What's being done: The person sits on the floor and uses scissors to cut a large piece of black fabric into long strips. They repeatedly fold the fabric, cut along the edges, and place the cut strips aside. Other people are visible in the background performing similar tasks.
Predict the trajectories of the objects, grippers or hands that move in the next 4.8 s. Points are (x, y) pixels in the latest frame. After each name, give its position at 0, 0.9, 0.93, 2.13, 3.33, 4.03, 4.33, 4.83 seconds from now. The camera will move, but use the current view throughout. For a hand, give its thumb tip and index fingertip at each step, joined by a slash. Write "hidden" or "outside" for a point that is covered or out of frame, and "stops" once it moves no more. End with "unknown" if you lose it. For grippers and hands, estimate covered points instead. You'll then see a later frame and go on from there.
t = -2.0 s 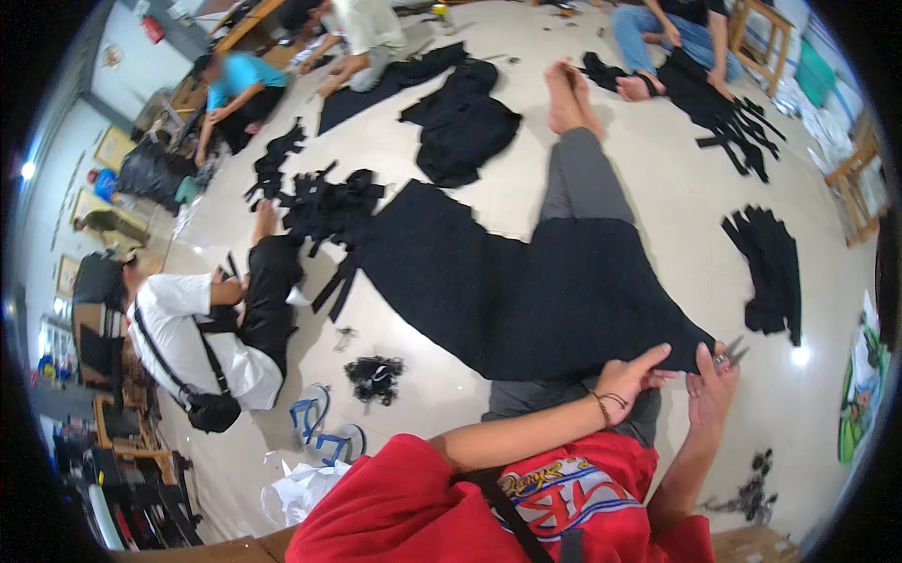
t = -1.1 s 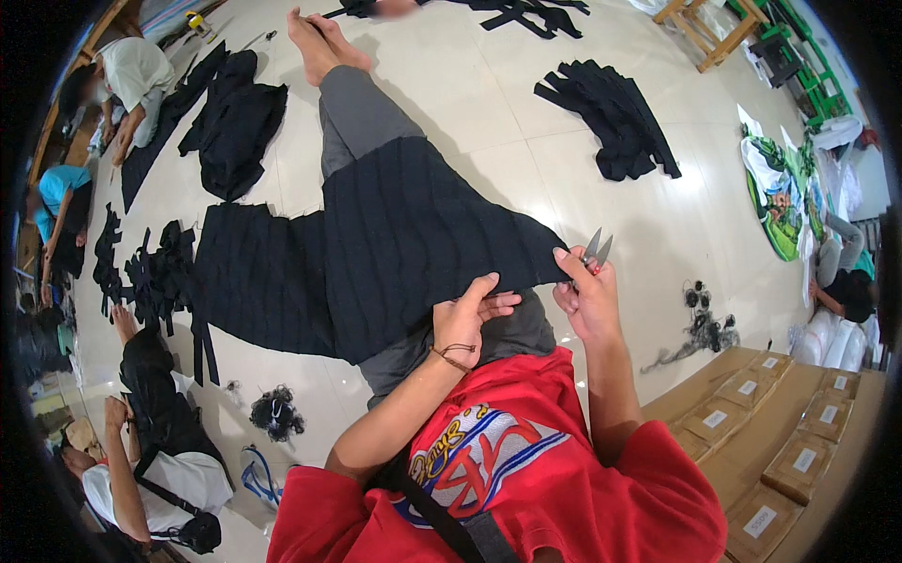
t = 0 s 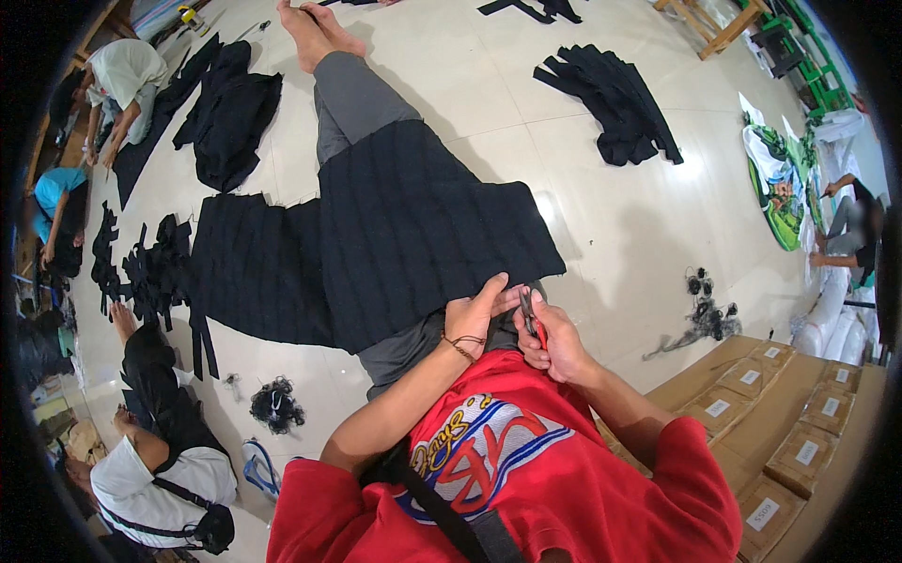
red-handled thread snips: (531, 315) (524, 311) (524, 311) (488, 328) (486, 325) (539, 278) (578, 246) (557, 293)
left hand: (503, 275)/(507, 284) (503, 279)/(502, 288) (502, 278)/(501, 287) (468, 294)/(471, 301) (468, 294)/(471, 301) (443, 283)/(449, 286) (474, 258)/(480, 265) (493, 268)/(497, 278)
right hand: (541, 292)/(521, 326) (528, 289)/(522, 323) (528, 288)/(522, 321) (498, 309)/(483, 341) (493, 305)/(481, 337) (514, 272)/(520, 294) (551, 233)/(556, 256) (574, 265)/(538, 289)

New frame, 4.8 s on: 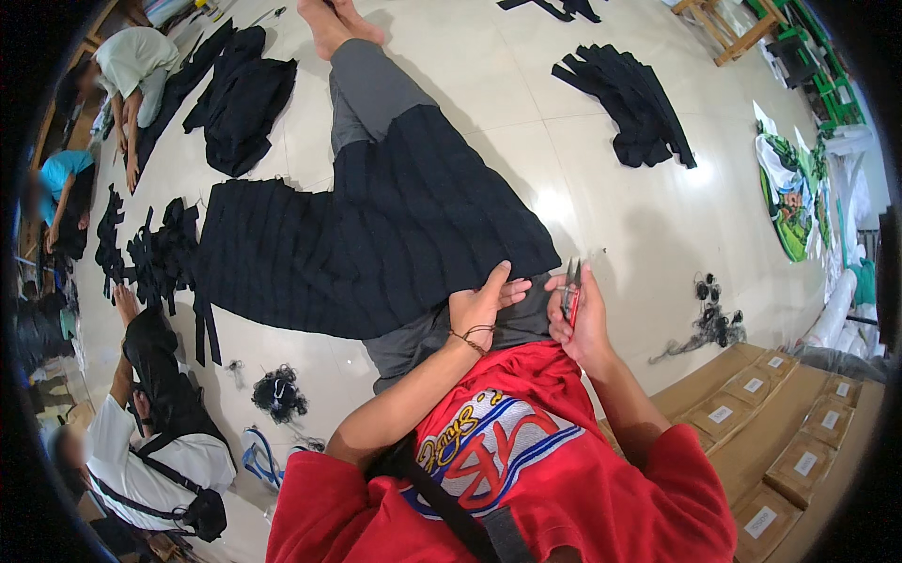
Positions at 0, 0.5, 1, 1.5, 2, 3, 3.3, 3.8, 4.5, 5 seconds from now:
red-handled thread snips: (571, 291) (523, 307) (523, 306) (523, 306) (522, 306) (491, 316) (491, 315) (491, 315) (458, 328) (457, 322)
left hand: (507, 263)/(511, 273) (503, 265)/(500, 265) (503, 265)/(499, 263) (504, 265)/(499, 262) (503, 267)/(501, 271) (472, 283)/(480, 296) (473, 282)/(483, 297) (473, 284)/(482, 297) (429, 289)/(441, 301) (434, 291)/(440, 308)
right hand: (589, 264)/(552, 286) (535, 285)/(515, 314) (531, 284)/(516, 314) (531, 285)/(517, 313) (532, 286)/(516, 314) (499, 291)/(486, 326) (497, 293)/(486, 326) (498, 294)/(487, 326) (464, 302)/(455, 339) (465, 299)/(454, 334)

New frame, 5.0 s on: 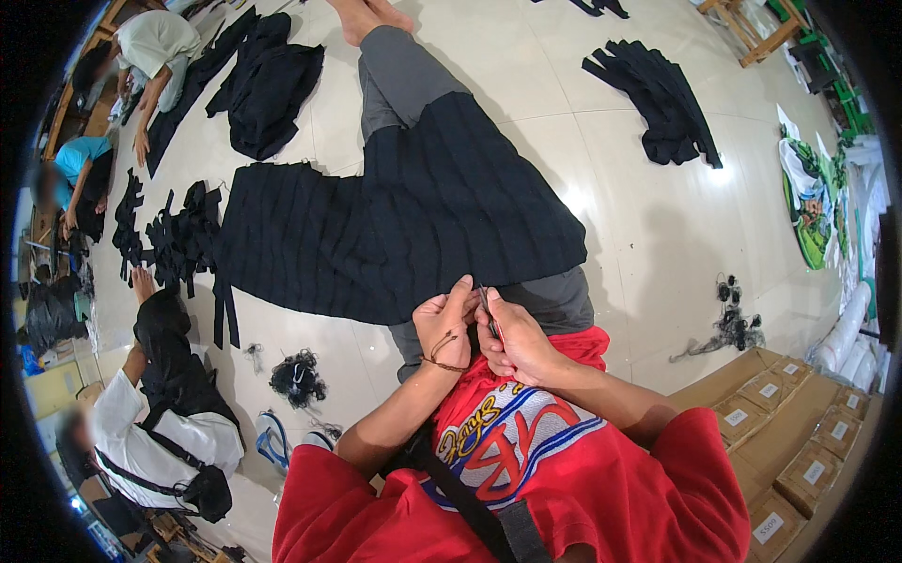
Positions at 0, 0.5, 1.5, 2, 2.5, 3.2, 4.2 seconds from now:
large black fabric panel: (406, 227) (405, 227) (407, 221) (421, 212) stops
red-handled thread snips: (488, 311) (487, 312) (581, 228) (632, 211) (556, 285) (550, 283) (520, 300)
left hand: (465, 279)/(470, 297) (463, 280)/(472, 295) (451, 252)/(459, 256) (516, 240)/(514, 253) (526, 242)/(522, 259) (525, 249)/(525, 257) (489, 256)/(486, 263)
right hand: (496, 288)/(483, 323) (495, 290)/(485, 324) (557, 218)/(556, 231) (620, 200)/(617, 213) (565, 256)/(544, 287) (551, 258)/(544, 287) (525, 275)/(511, 305)

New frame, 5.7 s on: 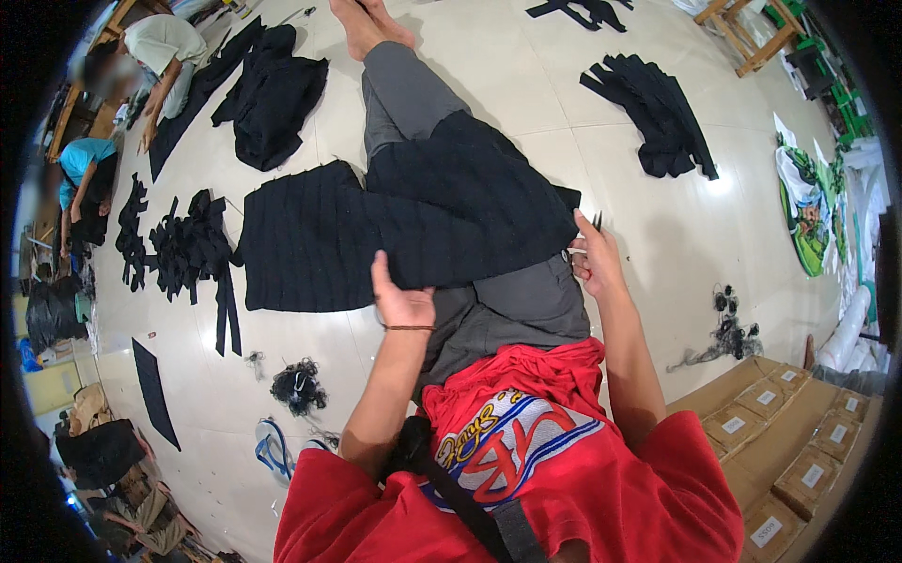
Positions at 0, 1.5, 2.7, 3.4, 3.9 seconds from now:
large black fabric panel: (423, 215) (460, 212) (458, 221) stops
red-handled thread snips: (595, 228) (606, 259) (533, 329) (518, 324) (518, 325)
left hand: (380, 251)/(393, 243) (428, 316)/(418, 295) (495, 284)/(504, 297) stops
right hand: (582, 213)/(583, 228) (585, 261)/(587, 268) (536, 304)/(518, 328) (523, 300)/(511, 325) (521, 302)/(510, 325)

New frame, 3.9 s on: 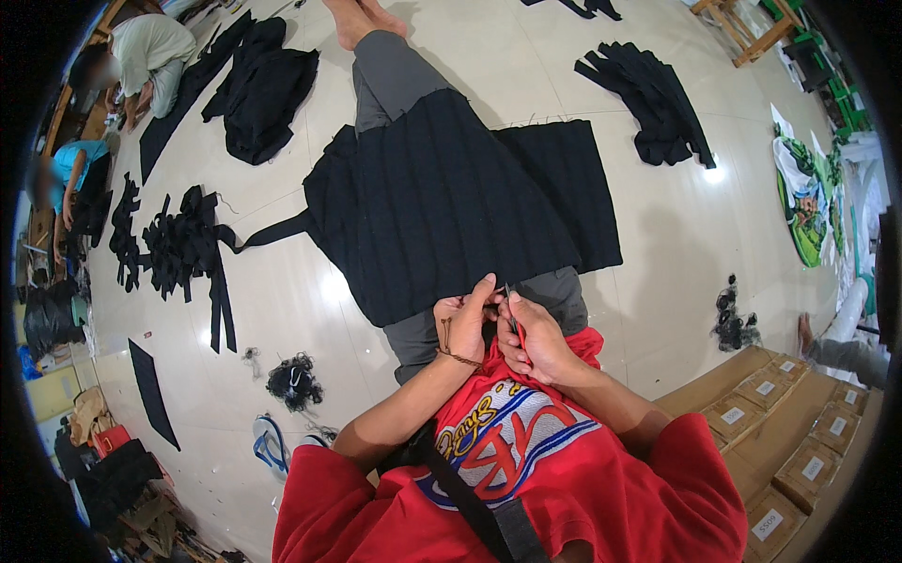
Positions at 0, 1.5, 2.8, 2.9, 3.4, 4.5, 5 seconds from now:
large black fabric panel: (451, 210) (450, 207) (448, 200) (447, 200) (427, 128) (442, 222) (438, 222)
red-handled thread snips: (514, 315) (487, 325) (566, 266) (567, 264) (610, 90) (587, 247) (588, 245)
left hand: (490, 278)/(493, 288) (459, 284)/(467, 297) (366, 284)/(380, 299) (361, 284)/(373, 298) (241, 145)/(258, 145) (372, 290)/(383, 305) (375, 302)/(376, 304)
right hand: (516, 292)/(506, 316) (487, 299)/(475, 326) (553, 276)/(555, 248) (553, 275)/(555, 249) (600, 93)/(603, 79) (571, 257)/(580, 251) (566, 258)/(573, 263)

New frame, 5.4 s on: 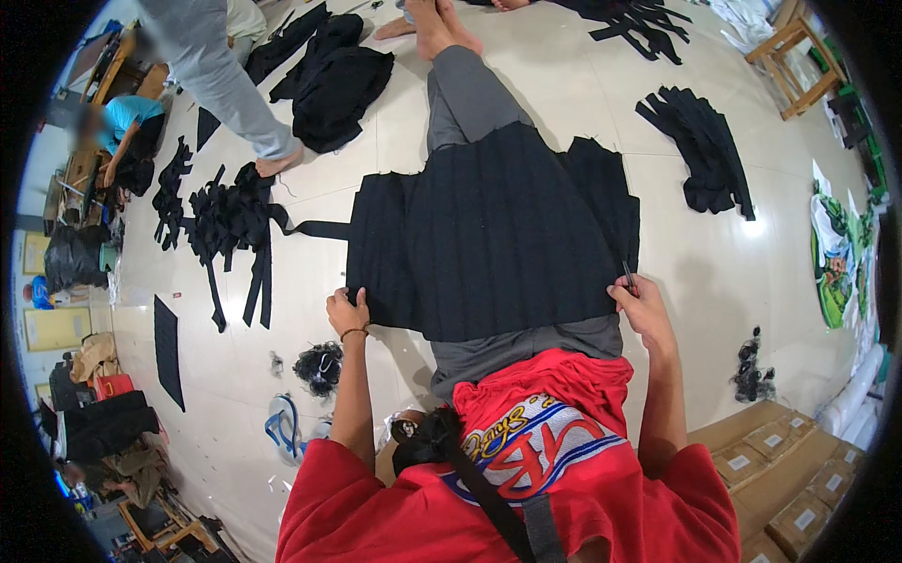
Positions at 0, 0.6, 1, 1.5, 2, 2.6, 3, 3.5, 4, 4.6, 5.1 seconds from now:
red-handled thread snips: (629, 279) (635, 267) (644, 270) (635, 281) (610, 324) (609, 306) (584, 341) (566, 360) (566, 361) (558, 367) (534, 363)
left hand: (364, 292)/(347, 292) (306, 294)/(307, 297) (293, 335)/(290, 341) (316, 322)/(312, 319) (535, 329)/(544, 309) (528, 309)/(535, 301) (536, 322)/(544, 312) (540, 328)/(540, 325) (541, 329)/(541, 326) (506, 333)/(510, 320) (511, 332)/(518, 321)
right hand: (612, 289)/(616, 291) (614, 285)/(620, 279) (624, 288)/(627, 283) (618, 292)/(621, 290) (598, 324)/(602, 306) (597, 308)/(601, 298) (592, 321)/(567, 347) (568, 335)/(553, 357) (566, 335)/(557, 357) (555, 341)/(547, 368) (532, 336)/(524, 363)

